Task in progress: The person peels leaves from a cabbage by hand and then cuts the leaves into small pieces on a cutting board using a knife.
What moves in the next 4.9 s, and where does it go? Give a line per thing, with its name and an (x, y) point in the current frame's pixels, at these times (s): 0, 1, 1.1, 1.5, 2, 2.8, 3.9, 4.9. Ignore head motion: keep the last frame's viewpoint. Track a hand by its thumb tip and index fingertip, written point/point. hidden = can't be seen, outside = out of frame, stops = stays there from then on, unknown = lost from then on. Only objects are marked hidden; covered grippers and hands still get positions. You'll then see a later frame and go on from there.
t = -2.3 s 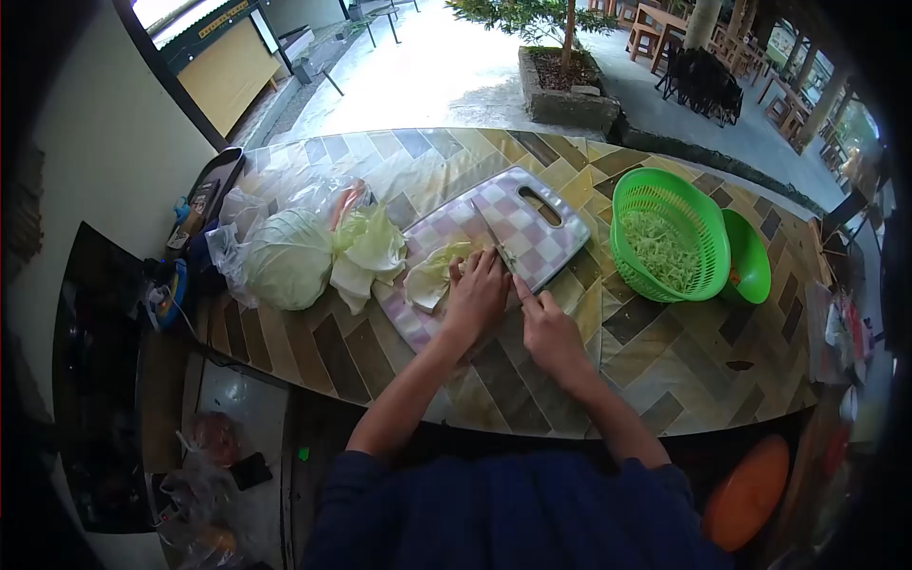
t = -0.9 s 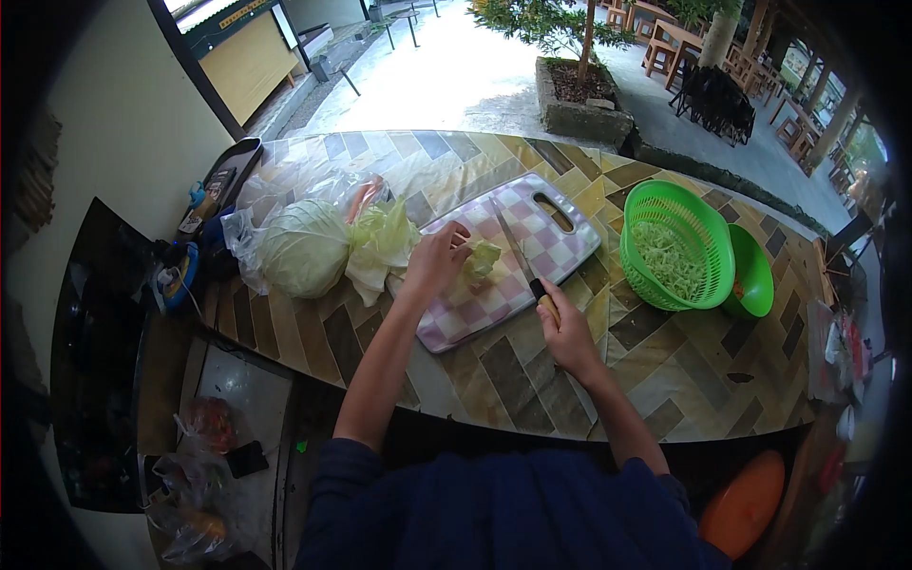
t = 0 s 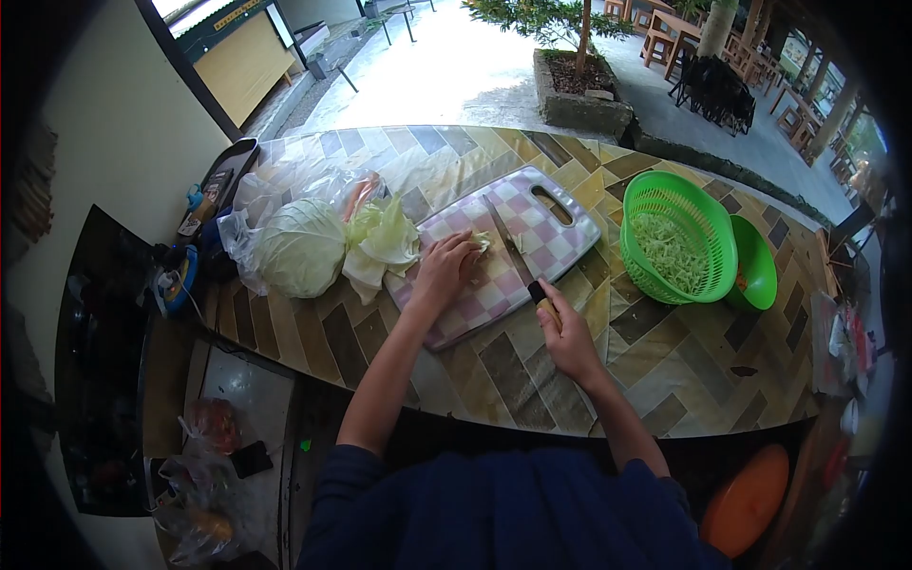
kitchen knife with wooden handle: (524, 274) (526, 263) (523, 263) (506, 238) stops
pale green cabbage leaf: (472, 251) (465, 263) (466, 264) (470, 278) (468, 283) (469, 277) (483, 288) (487, 273)
left hand: (475, 255)/(477, 247) (457, 259)/(450, 240) (459, 261)/(451, 244) (465, 272)/(464, 258) (456, 277)/(463, 260) (461, 268)/(468, 257) (462, 271)/(467, 254) (479, 277)/(483, 258)
right hand: (540, 312)/(541, 283) (535, 305)/(538, 273) (524, 300)/(530, 266) (490, 277)/(494, 261) (496, 265)/(494, 263) (506, 254)/(506, 252) (490, 271)/(492, 255) (498, 275)/(506, 263)

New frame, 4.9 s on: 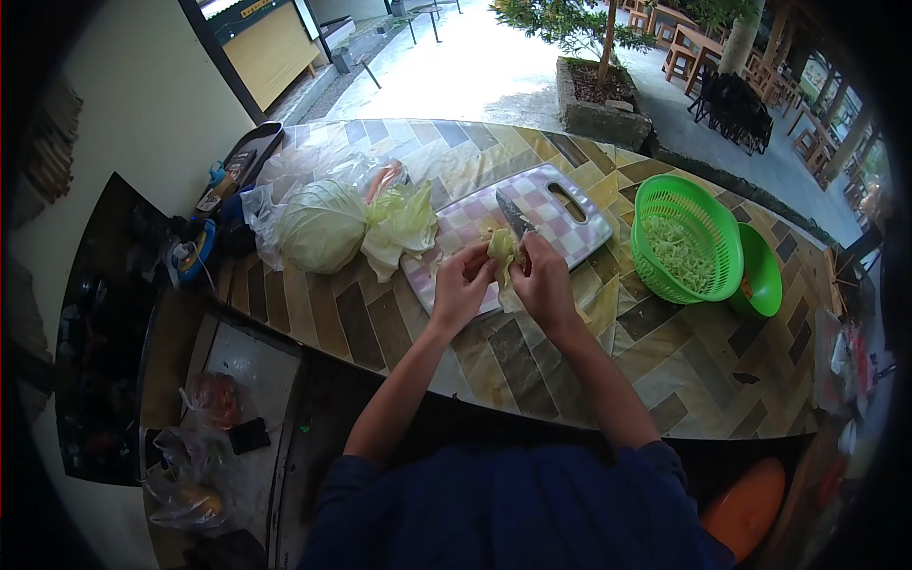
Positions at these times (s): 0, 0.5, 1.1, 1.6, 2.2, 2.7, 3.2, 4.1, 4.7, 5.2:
pale green cabbage leaf: (502, 258) (493, 247) (486, 272) (488, 269) (481, 259) (481, 250) (481, 243) (487, 265) (488, 285) (490, 287)
left hand: (494, 261)/(498, 244) (488, 254)/(490, 238) (483, 248)/(487, 241) (482, 245)/(484, 236) (476, 236)/(475, 226) (474, 234)/(475, 225) (483, 248)/(478, 232) (481, 258)/(483, 241) (480, 266)/(486, 240) (488, 260)/(492, 250)
right hand: (512, 261)/(521, 249) (496, 282)/(496, 267) (496, 274)/(509, 247) (477, 290)/(479, 270) (482, 282)/(472, 275) (481, 277)/(473, 265) (473, 276)/(472, 264) (492, 267)/(511, 236) (505, 257)/(505, 262) (505, 256)/(505, 254)

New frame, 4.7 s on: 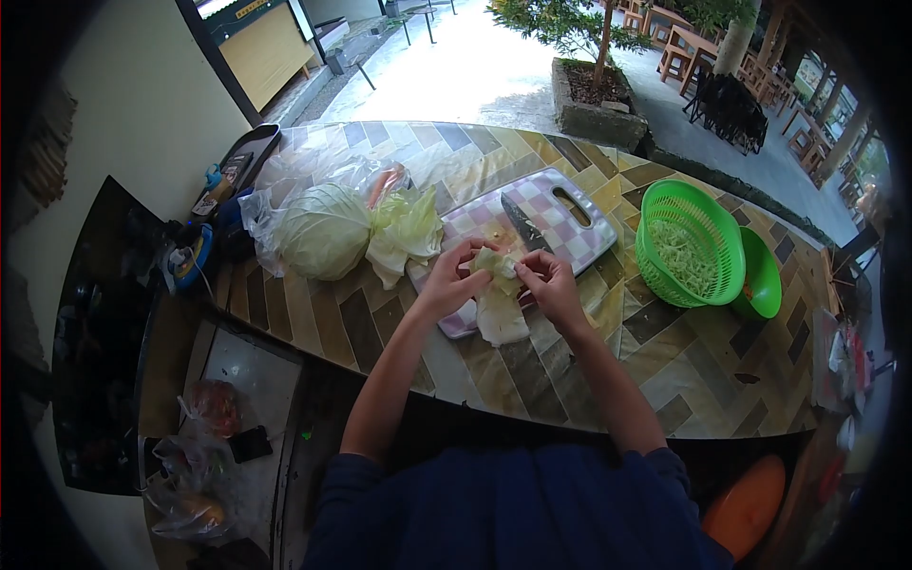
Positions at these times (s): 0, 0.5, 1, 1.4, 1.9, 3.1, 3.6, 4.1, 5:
pale green cabbage leaf: (497, 292) (500, 294) (488, 281) (481, 250) (488, 253) (472, 266) (467, 276) (471, 275) (486, 259)
left hand: (490, 273)/(495, 247) (498, 267)/(501, 257) (486, 258)/(487, 239) (481, 233)/(477, 213) (477, 278)/(481, 253) (468, 264)/(468, 254) (459, 271)/(459, 252) (458, 276)/(459, 252) (476, 244)/(479, 238)
right hand: (515, 264)/(514, 268) (515, 263)/(514, 260) (515, 263)/(517, 258) (527, 288)/(532, 258) (536, 294)/(540, 267) (495, 285)/(484, 275) (485, 278)/(480, 266) (487, 293)/(485, 279) (514, 284)/(525, 259)

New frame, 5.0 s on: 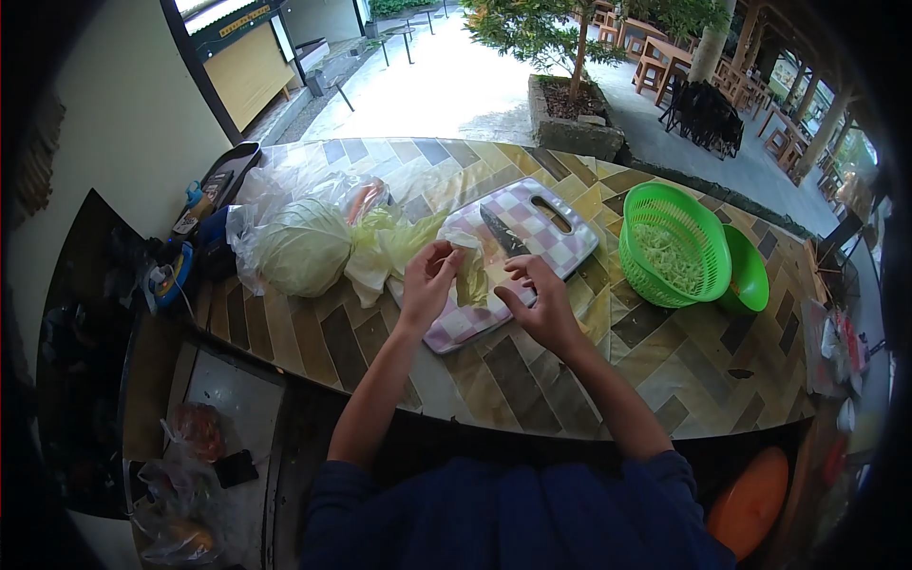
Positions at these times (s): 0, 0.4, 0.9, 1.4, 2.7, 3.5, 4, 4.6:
kitchen knife with wooden handle: (514, 248) (534, 261) (543, 259) (523, 282) (523, 274) (517, 279) (511, 275) (526, 279)
left hand: (459, 254)/(462, 249) (476, 267)/(476, 260) (493, 270)/(484, 259) stops
right hand: (500, 292)/(509, 267) (535, 304)/(541, 273) (548, 288)/(539, 264) (534, 320)/(525, 285) (534, 313)/(526, 278) (527, 323)/(520, 287) (524, 316)/(512, 282) (535, 312)/(526, 282)

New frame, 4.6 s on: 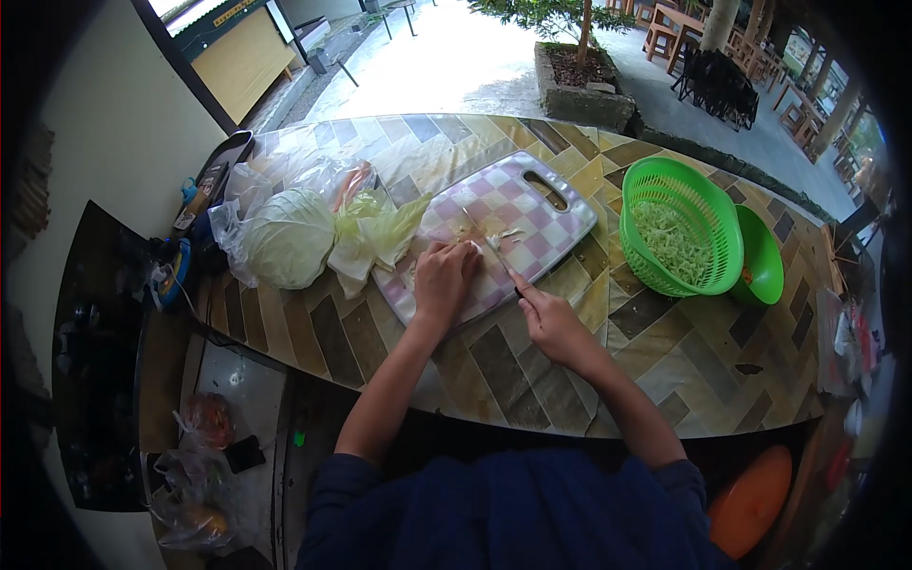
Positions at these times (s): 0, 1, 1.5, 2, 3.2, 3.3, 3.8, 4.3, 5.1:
kitchen knife with wooden handle: (506, 269) (492, 275) (488, 268) (488, 268) (486, 265) (484, 262) (502, 265) (489, 272) (483, 265)
right hand: (521, 303)/(512, 270) (504, 314)/(500, 274) (502, 309)/(496, 271) (502, 298)/(494, 265) (508, 301)/(496, 264) (506, 297)/(493, 262) (519, 297)/(507, 261) (503, 310)/(497, 271) (500, 321)/(492, 274)

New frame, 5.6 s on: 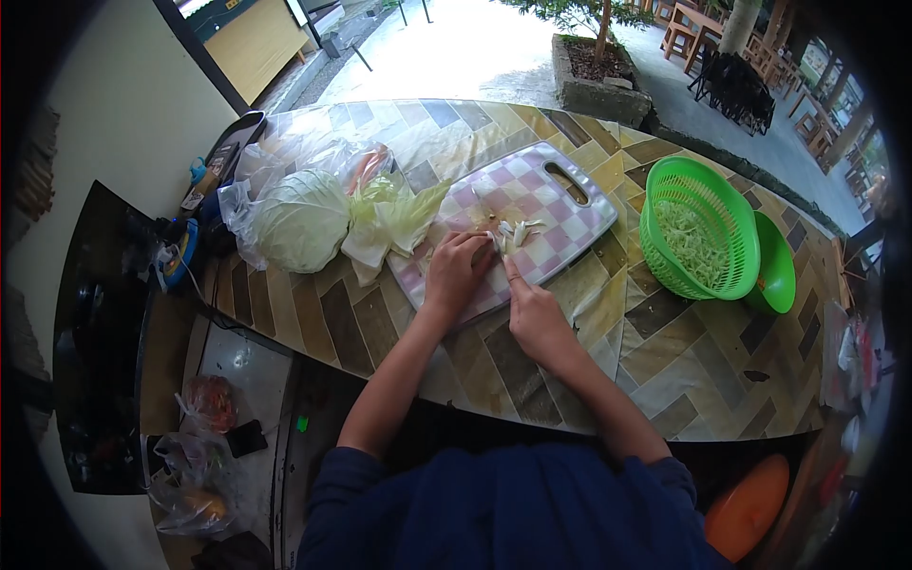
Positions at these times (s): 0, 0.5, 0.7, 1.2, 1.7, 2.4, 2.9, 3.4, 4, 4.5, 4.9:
kitchen knife with wooden handle: (504, 254) (527, 263) (517, 266) (512, 274) (504, 258) (507, 276) (500, 269) (513, 261) (520, 252) (512, 265) (516, 261)
right hand: (513, 299)/(509, 260) (540, 299)/(537, 256) (537, 317)/(533, 269) (531, 331)/(524, 282) (522, 312)/(513, 266) (512, 330)/(515, 283) (509, 333)/(508, 277) (529, 305)/(526, 260) (534, 301)/(535, 256) (527, 327)/(522, 278) (530, 318)/(524, 273)

